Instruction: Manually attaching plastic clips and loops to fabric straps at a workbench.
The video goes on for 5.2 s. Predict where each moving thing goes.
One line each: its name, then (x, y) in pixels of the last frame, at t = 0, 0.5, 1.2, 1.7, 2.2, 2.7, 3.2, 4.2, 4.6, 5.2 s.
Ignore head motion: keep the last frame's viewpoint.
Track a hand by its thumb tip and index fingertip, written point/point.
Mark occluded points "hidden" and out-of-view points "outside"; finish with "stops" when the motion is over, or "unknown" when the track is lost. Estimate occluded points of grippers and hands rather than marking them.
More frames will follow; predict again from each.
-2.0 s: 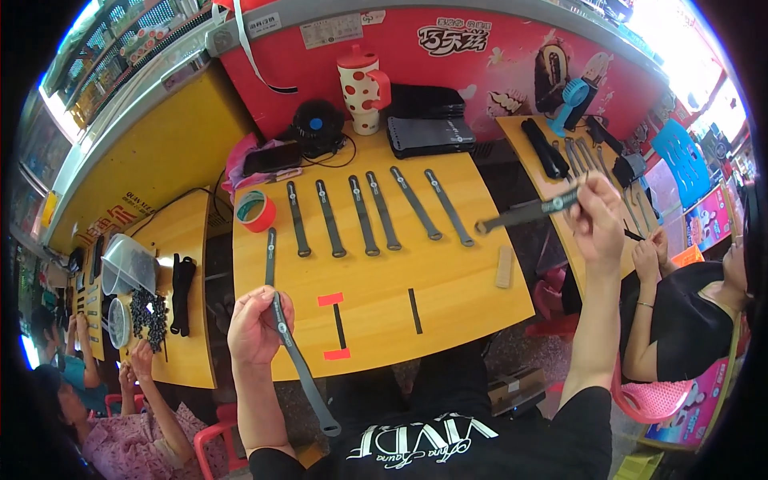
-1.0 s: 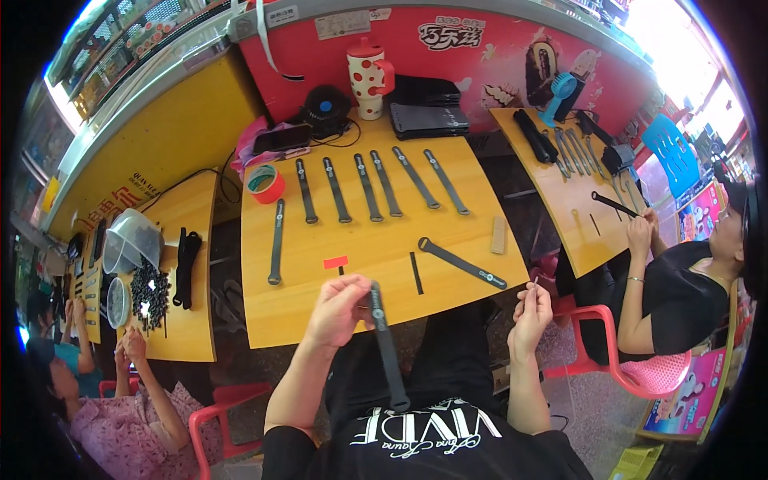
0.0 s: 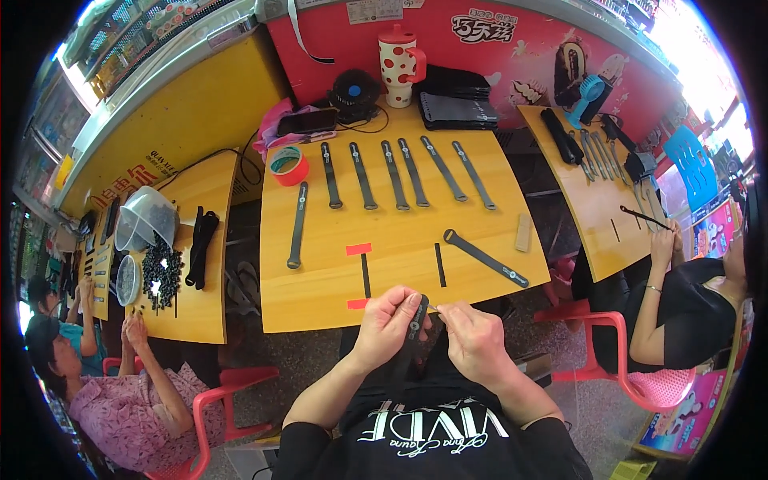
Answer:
grey fabric strap with logo: (410, 341) (414, 340) (420, 343) (425, 337) (428, 326) (428, 311) (427, 314) (425, 320) (428, 325) (428, 327)
left hand: (417, 296)/(424, 307) (411, 291)/(422, 302) (418, 300)/(432, 306) (426, 314)/(428, 322) (431, 303)/(432, 310) (429, 301)/(430, 304) (432, 319)/(433, 318) (425, 315)/(429, 317) (427, 325)/(429, 323) (429, 323)/(431, 320)
right hand: (449, 319)/(444, 308) (453, 325)/(448, 304) (451, 325)/(444, 305) (454, 326)/(451, 309) (444, 317)/(437, 300) (438, 314)/(445, 279) (461, 321)/(432, 299) (454, 321)/(449, 313) (454, 335)/(448, 321) (463, 337)/(457, 320)

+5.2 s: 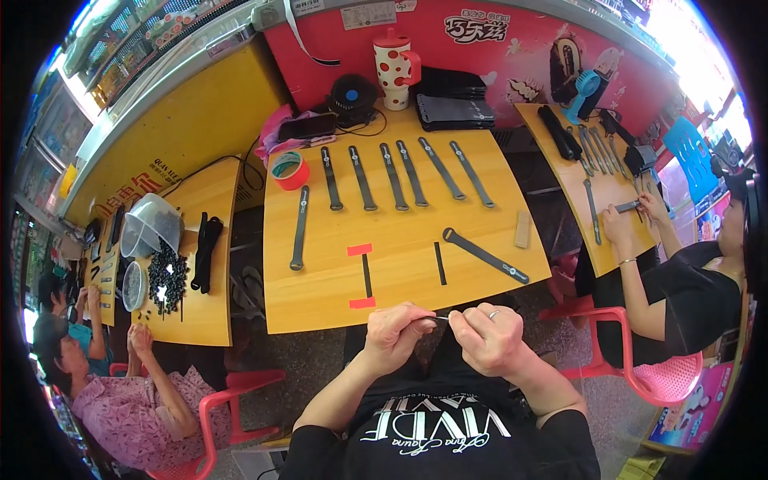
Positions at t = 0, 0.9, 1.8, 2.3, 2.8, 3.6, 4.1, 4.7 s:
grey fabric strap with logo: (428, 324) (431, 331) (423, 336) (429, 319) (424, 341) (425, 364) (426, 354) (437, 356)
small thin metal tool: (442, 318) (439, 328) hidden hidden (433, 333) (432, 356) hidden hidden
left hand: (429, 319)/(431, 316) (430, 332)/(432, 328) (424, 313)/(431, 311) (426, 318)/(431, 313) (417, 325)/(431, 320) (427, 345)/(429, 354) (420, 337)/(423, 344) (428, 326)/(439, 332)
right hand: (463, 333)/(457, 315) (461, 341)/(458, 331) (447, 323)/(447, 310) (439, 322)/(450, 318) (442, 331)/(455, 329) (440, 353)/(453, 352) (434, 361)/(444, 342) (444, 340)/(439, 336)

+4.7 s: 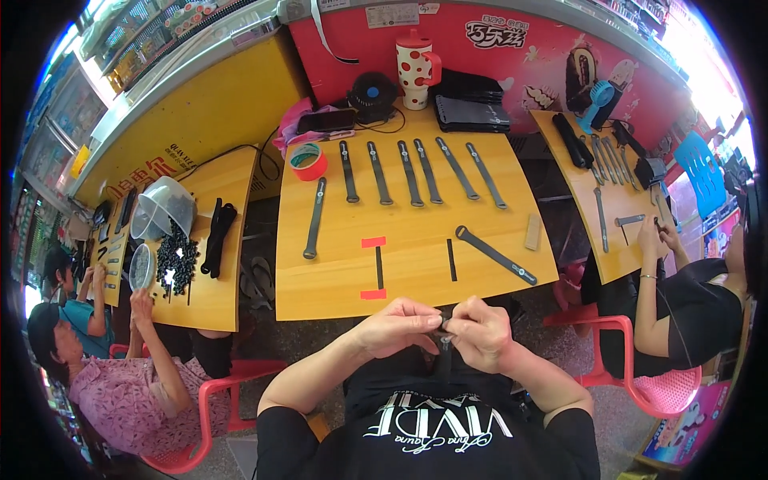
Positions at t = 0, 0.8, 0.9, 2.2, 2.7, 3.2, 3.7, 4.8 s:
grey fabric strap with logo: (445, 348) (212, 258) (220, 248) (290, 216) (298, 222) (293, 215) stops
grey fabric strap with logo: hidden (576, 399) (574, 397) (557, 381) (554, 377) (546, 381) (522, 383) hidden
grey fabric strap with logo: (316, 218) (316, 218) (316, 218) (316, 218) (316, 218) (316, 218) (327, 224) (314, 235)
left hand: (437, 319)/(447, 326) (198, 240)/(203, 242) (206, 225)/(213, 230) (300, 188)/(295, 190) (293, 187)/(287, 192) (302, 242)/(305, 234) (296, 249)/(312, 237) (344, 208)/(340, 204)
right hand: (451, 334)/(447, 329) (587, 401)/(583, 388) (593, 395)/(588, 381) (582, 347)/(575, 343) (576, 345)/(568, 341) (566, 344)/(558, 340) (529, 339)/(526, 337) (367, 226)/(352, 213)

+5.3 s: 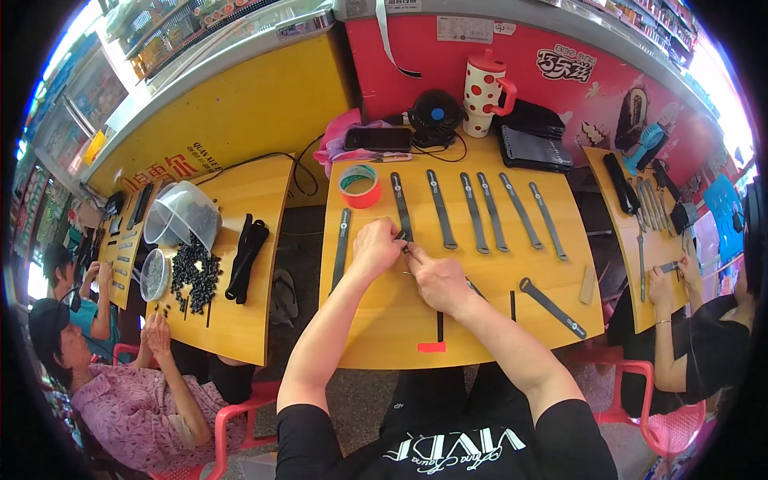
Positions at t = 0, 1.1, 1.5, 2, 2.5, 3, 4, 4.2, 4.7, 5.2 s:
grey fabric strap with logo: (397, 240) (372, 272) (378, 273) (378, 270) (377, 267) stops
roll of red tape: (360, 186) (360, 186) (360, 186) (360, 186) (360, 186) (360, 186) (360, 186) (360, 186) (353, 186) (349, 163)
left hand: (401, 240)/(392, 239) (374, 225)/(374, 219) (375, 230)/(377, 223) (365, 261)/(347, 237) (342, 244)/(332, 225) (354, 278)/(344, 256) unknown
right hand: (423, 273)/(413, 259) (419, 269)/(410, 258) (388, 262)/(394, 259) (391, 400)/(388, 396) (370, 256)/(378, 255) (383, 233)/(398, 221) (539, 405)/(546, 398) (545, 407)/(551, 402) (514, 394)/(518, 393) (506, 383)/(511, 385)

